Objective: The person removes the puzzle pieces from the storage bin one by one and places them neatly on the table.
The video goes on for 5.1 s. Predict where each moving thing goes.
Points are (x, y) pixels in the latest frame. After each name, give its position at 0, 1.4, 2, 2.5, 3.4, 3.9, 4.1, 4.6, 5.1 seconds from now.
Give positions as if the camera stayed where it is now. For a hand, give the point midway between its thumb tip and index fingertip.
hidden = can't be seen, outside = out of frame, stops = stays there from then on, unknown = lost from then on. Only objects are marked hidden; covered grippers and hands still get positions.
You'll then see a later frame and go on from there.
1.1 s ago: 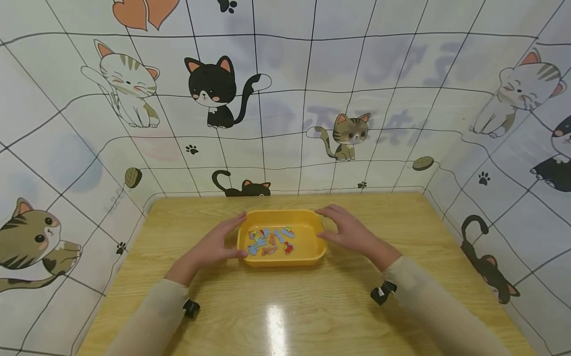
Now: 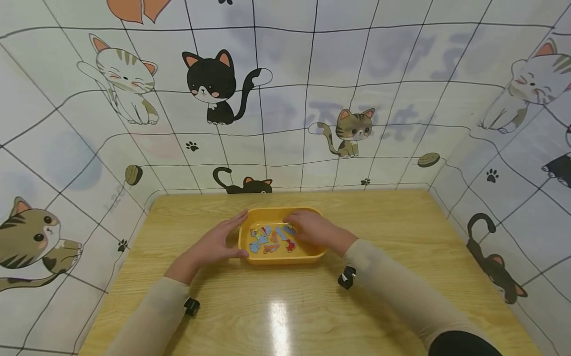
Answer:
small light blue puzzle piece: (289, 230) (287, 230) (295, 220) (318, 217) (339, 220) stops
right hand: (293, 229) (289, 233) (298, 223) (319, 219) (341, 221) stops

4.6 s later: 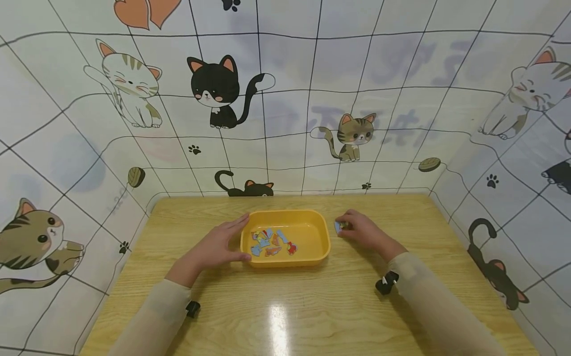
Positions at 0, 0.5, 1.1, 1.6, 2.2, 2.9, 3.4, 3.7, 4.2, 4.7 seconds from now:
red and yellow puzzle piece: (292, 248) (292, 248) (292, 248) (292, 248) (292, 248) (291, 247) (291, 246) (291, 244) (293, 234) (306, 227)
right hand: (341, 228) (341, 227) (333, 217) (310, 228) (295, 242) (294, 250) (294, 251) (294, 249) (296, 235) (307, 229)

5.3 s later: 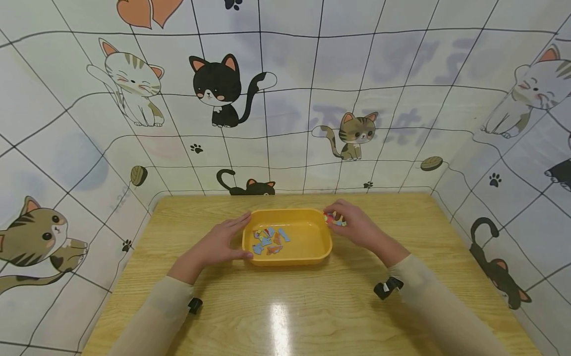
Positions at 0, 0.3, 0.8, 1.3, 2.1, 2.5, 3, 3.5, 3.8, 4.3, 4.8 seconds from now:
red and yellow puzzle piece: (329, 219) (339, 220) (349, 222) (355, 223) (353, 226) stops
right hand: (329, 220) (338, 220) (350, 221) (356, 223) (353, 227) (354, 228) (353, 227) (351, 222) (343, 219) (315, 223) (293, 230)

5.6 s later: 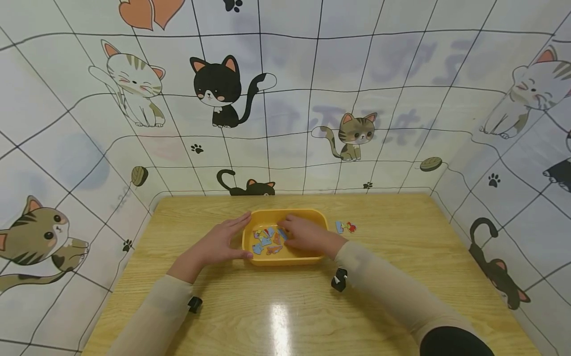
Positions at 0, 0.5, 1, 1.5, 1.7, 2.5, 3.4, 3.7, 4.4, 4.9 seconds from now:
long light blue puzzle piece: (283, 234) (283, 234) (284, 233) (286, 227) (290, 225) (314, 214) (342, 210) (349, 213) (361, 219) (362, 225)
right hand: (284, 235) (285, 237) (287, 235) (290, 229) (293, 227) (317, 215) (345, 212) (352, 213) (364, 219) (365, 225)

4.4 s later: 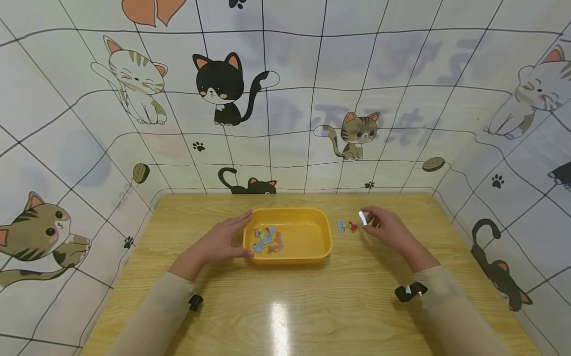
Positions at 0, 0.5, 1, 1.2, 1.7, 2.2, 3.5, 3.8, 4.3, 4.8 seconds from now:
right hand: (366, 219) (366, 225) (365, 226) (365, 226) (364, 226) (364, 226) (328, 220) (312, 224) (293, 229) (283, 233)

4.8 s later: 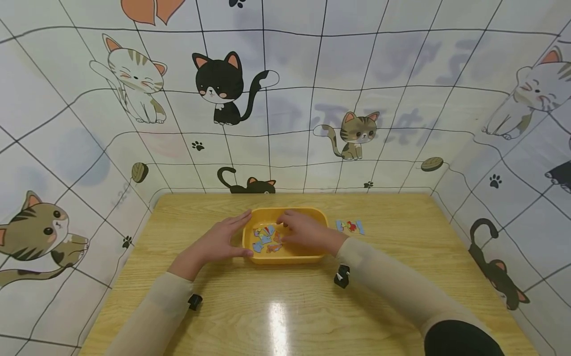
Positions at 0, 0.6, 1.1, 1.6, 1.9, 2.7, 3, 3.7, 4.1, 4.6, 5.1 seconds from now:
orange puzzle piece: (277, 237) (277, 237) (277, 236) (277, 236) (278, 235) (288, 227) (297, 224) (318, 219) (332, 217) (346, 217) (359, 216)
right hand: (282, 232) (279, 235) (280, 237) (280, 237) (280, 238) (290, 229) (299, 226) (320, 222) (335, 218) (349, 218) (362, 217)

